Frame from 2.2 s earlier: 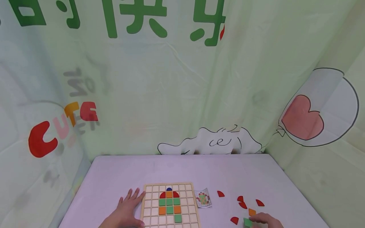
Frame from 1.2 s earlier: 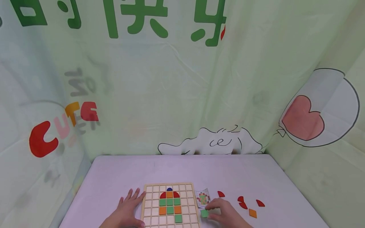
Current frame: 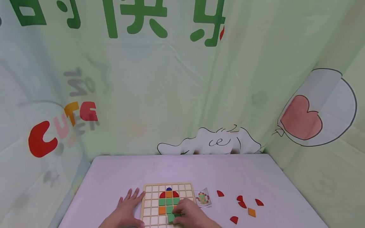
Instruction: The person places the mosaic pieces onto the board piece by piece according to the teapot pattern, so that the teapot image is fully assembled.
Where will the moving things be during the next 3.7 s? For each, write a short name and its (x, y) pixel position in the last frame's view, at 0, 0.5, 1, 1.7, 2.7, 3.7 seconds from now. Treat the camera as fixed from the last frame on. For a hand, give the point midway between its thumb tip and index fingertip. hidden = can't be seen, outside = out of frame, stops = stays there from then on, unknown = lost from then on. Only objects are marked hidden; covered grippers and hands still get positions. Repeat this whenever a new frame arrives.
green square tile: (171, 218) (165, 219) (163, 220) stops
right hand: (180, 218) (176, 220) (172, 220) (173, 220) (178, 216) (216, 208)

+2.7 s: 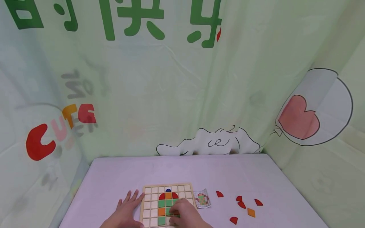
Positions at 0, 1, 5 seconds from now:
right hand: (178, 217) (216, 209) (208, 224)

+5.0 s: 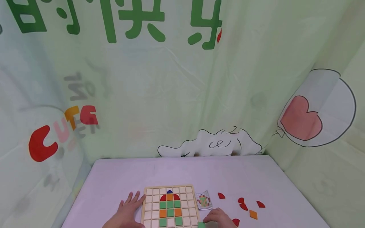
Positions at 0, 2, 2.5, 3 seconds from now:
green square tile: (201, 225) hidden hidden outside

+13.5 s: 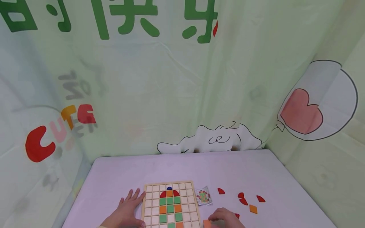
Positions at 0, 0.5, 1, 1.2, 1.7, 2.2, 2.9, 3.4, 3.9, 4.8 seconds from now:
salmon-orange square tile: (208, 224) (182, 224) (168, 226) (165, 226) stops
right hand: (214, 224) (192, 222) (177, 226) (175, 227) (173, 227) (173, 227) (173, 226) (184, 220) (217, 211) (258, 208)

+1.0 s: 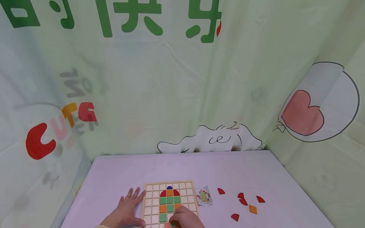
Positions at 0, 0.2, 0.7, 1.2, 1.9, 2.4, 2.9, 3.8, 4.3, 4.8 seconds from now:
right hand: (177, 226) (175, 226) (173, 226) (173, 226) (173, 225) (185, 219) (217, 211) (258, 208) (260, 210) (261, 211)

